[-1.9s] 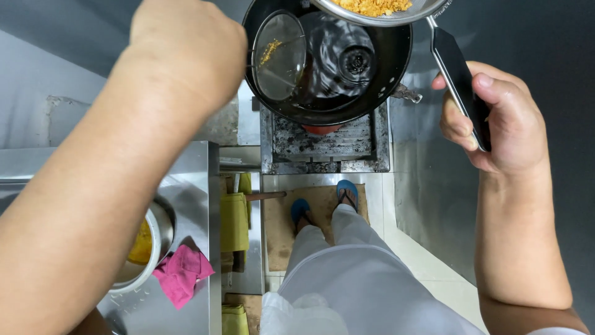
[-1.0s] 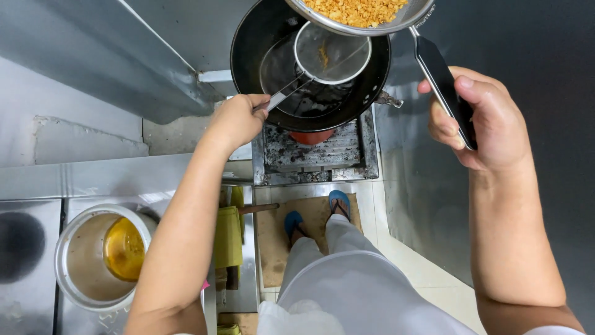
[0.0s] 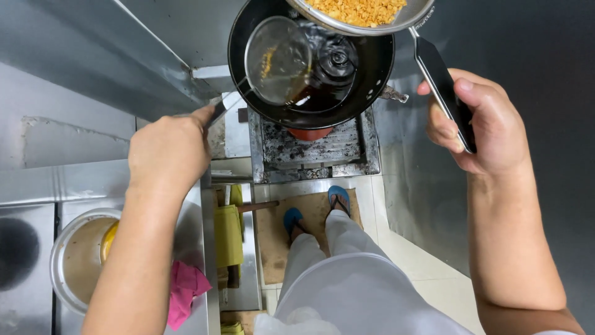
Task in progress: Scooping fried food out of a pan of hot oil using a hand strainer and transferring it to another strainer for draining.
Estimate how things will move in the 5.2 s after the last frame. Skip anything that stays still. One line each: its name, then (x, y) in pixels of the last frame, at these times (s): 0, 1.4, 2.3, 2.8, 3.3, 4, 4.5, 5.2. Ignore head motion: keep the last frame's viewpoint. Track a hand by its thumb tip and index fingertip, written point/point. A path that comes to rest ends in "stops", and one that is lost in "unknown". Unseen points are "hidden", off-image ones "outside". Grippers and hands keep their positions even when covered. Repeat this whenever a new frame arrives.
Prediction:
fine mesh skimmer with metal handle: (276, 61) outside (316, 31) (313, 15) outside outside (304, 33) (317, 81)
black-handled strainer of golden fried bits: (361, 10) (352, 47) (328, 58) (320, 55) (313, 35) outside outside (356, 0)
left hand: (187, 143)/(212, 107) (226, 168)/(228, 151) (250, 172)/(258, 147) (257, 165)/(262, 141) (248, 151)/(247, 119) (222, 155)/(212, 124) (260, 139)/(266, 94) (220, 162)/(259, 129)
right hand: (457, 84)/(422, 92) (386, 141)/(380, 145) (364, 132)/(360, 141) (357, 130)/(354, 139) (357, 120)/(357, 133) (384, 94)/(379, 96) (417, 78)/(407, 87) (419, 87)/(408, 95)

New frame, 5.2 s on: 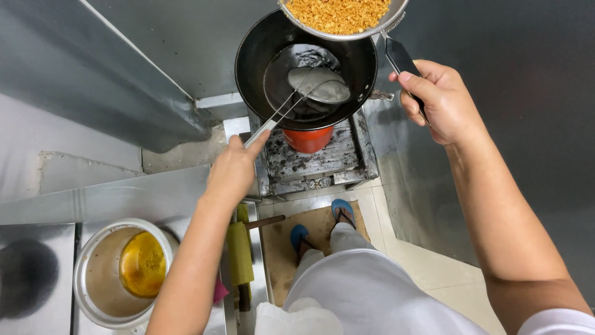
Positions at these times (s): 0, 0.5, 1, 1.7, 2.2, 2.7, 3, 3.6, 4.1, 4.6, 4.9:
fine mesh skimmer with metal handle: (315, 87) (269, 52) (282, 65) (321, 61) (261, 60) (319, 87) (321, 63) (304, 41) (275, 54) (301, 87) (329, 78)
black-handled strainer of golden fried bits: (342, 12) (342, 22) (342, 26) (343, 27) (341, 31) (353, 26) (355, 22) (348, 23) (353, 28) (349, 25) (345, 17)
left hand: (234, 163)/(267, 132) (204, 152)/(223, 107) (224, 145)/(240, 112) (260, 129)/(266, 107) (187, 131)/(212, 107) (268, 129)/(272, 121) (278, 114)/(280, 104) (257, 109)/(255, 85) (218, 125)/(226, 104) (237, 143)/(248, 127) (268, 139)/(273, 126)
right hand: (400, 74)/(392, 83) (399, 78)/(391, 87) (401, 85)/(392, 95) (404, 83)/(394, 94) (405, 85)/(394, 96) (418, 84)/(406, 95) (422, 85)/(407, 97) (415, 77)/(401, 89) (416, 77)/(401, 89) (416, 77)/(400, 90) (415, 71)/(399, 85)

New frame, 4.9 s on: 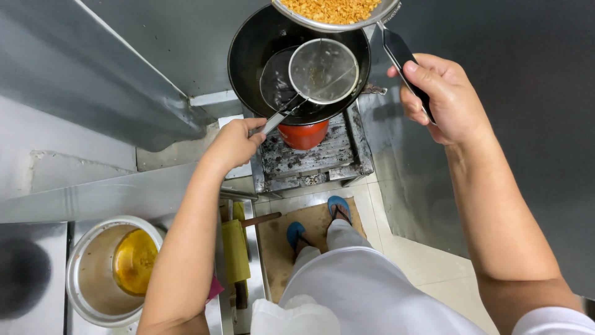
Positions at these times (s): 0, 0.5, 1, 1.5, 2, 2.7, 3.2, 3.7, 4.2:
fine mesh skimmer with metal handle: (322, 73) (302, 44) (307, 41) (324, 48) (334, 49) (322, 40) (317, 32) (321, 30) (351, 46)
black-handled strainer of golden fried bits: (335, 8) (340, 4) (345, 2) (345, 3) (346, 3) (350, 2) (347, 0) (351, 2) (353, 4)
left hand: (260, 135)/(266, 122) (261, 114)/(261, 95) (265, 111)/(265, 92) (267, 118)/(271, 95) (269, 125)/(274, 103) (273, 119)/(274, 98) (270, 114)/(269, 91) (277, 105)/(277, 84) (282, 116)/(288, 96)
right hand: (405, 63)/(390, 77) (411, 56)/(395, 71) (417, 55)/(398, 71) (419, 54)/(401, 70) (421, 54)/(400, 71) (426, 53)/(404, 69) stops

